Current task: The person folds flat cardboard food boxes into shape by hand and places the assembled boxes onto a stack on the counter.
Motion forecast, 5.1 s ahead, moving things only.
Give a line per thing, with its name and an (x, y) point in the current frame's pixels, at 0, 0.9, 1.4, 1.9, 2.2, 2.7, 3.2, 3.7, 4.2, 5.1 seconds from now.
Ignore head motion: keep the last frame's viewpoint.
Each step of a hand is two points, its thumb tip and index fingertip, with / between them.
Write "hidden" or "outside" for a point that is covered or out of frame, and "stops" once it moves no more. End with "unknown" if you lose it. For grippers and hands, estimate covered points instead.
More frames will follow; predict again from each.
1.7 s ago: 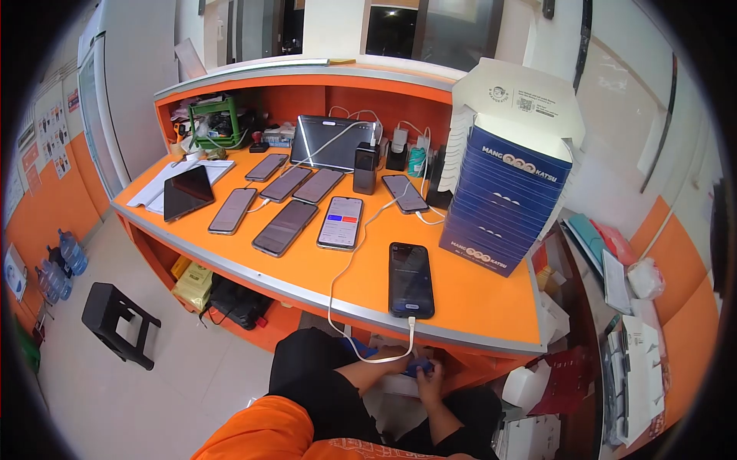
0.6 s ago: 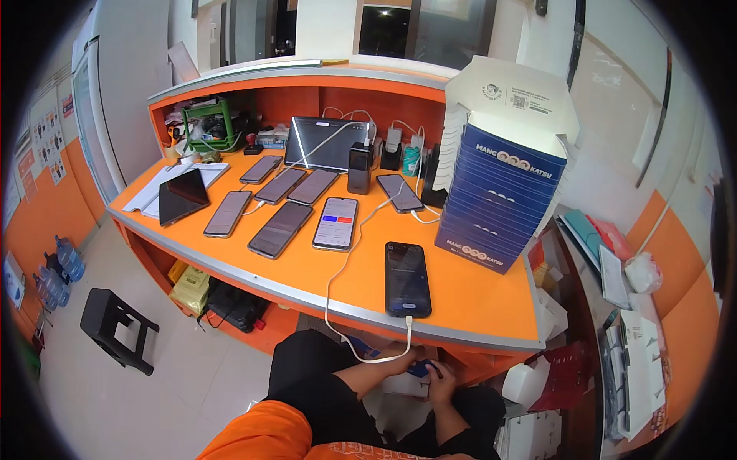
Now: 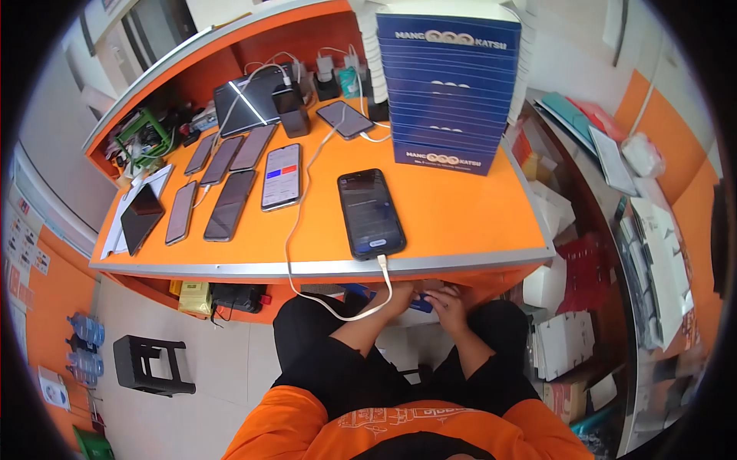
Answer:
blue cardboard food box: (417, 302) (404, 319) (415, 311) (415, 310) (412, 311) (409, 309) (413, 308) (406, 302) (411, 304) (412, 336)
left hand: (415, 296)/(418, 282) (412, 278)/(412, 269) (427, 290)/(427, 273) (422, 287)/(423, 267) (424, 289)/(422, 271) (425, 293)/(418, 278) (421, 294)/(425, 280) (402, 300)/(418, 290) (365, 320)/(377, 299) (423, 317)/(420, 311)
right hand: (427, 299)/(427, 291) (419, 307)/(419, 288) (427, 300)/(436, 282) (428, 301)/(429, 284) (427, 303)/(429, 286) (427, 302)/(429, 284) (425, 303)/(431, 295) (433, 290)/(440, 282) (442, 295)/(430, 314) (431, 290)/(422, 292)

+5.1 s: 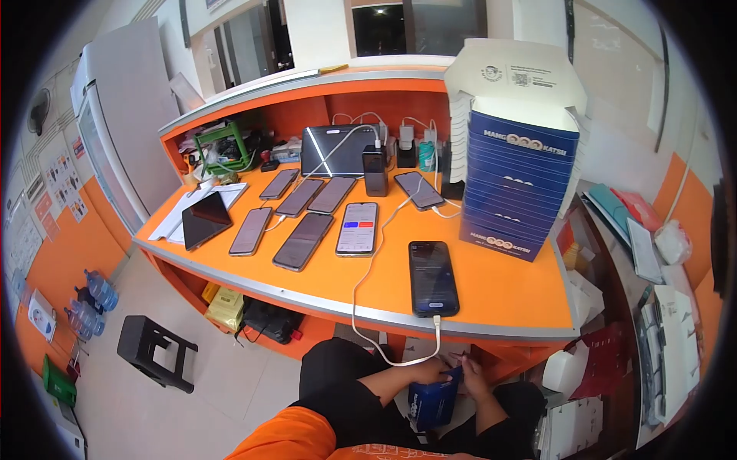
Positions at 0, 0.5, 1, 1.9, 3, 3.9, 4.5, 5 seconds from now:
blue cardboard food box: (434, 397) (432, 391) (434, 385) (432, 388) (430, 387) (439, 377) stops
right hand: (461, 359)/(453, 359) (456, 358)/(450, 361) (475, 353)/(466, 357) (468, 359)/(465, 361) (463, 368)/(467, 354) (459, 364)/(467, 354) (455, 365)/(458, 359) (455, 367)/(459, 363)

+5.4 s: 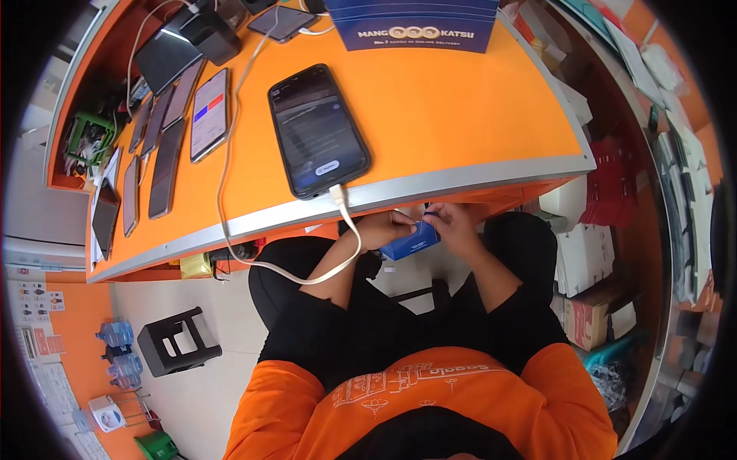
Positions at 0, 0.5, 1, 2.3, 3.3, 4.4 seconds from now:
left hand: (414, 232)/(417, 232) (414, 230)/(418, 231) (415, 237)/(413, 235) (415, 233)/(412, 226) (405, 209)/(405, 200) (411, 212)/(408, 198)

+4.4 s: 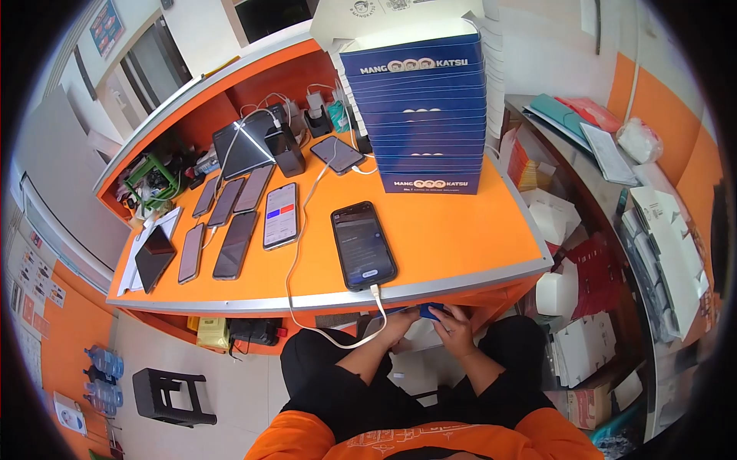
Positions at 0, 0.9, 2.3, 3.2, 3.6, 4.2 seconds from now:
blue cardboard food box: (419, 327) (400, 320) (613, 19) (424, 9) (423, 15) (414, 5)
left hand: (421, 316)/(419, 306) (436, 330)/(436, 320) (370, 377)/(409, 356) (395, 58)/(370, 47) (398, 47)/(370, 55) (407, 56)/(379, 53)
right hand: (436, 322)/(432, 310) (434, 319)/(435, 302) (580, 97)/(574, 79) (497, 25)/(498, 26) (498, 22)/(494, 17) (379, 21)/(398, 3)

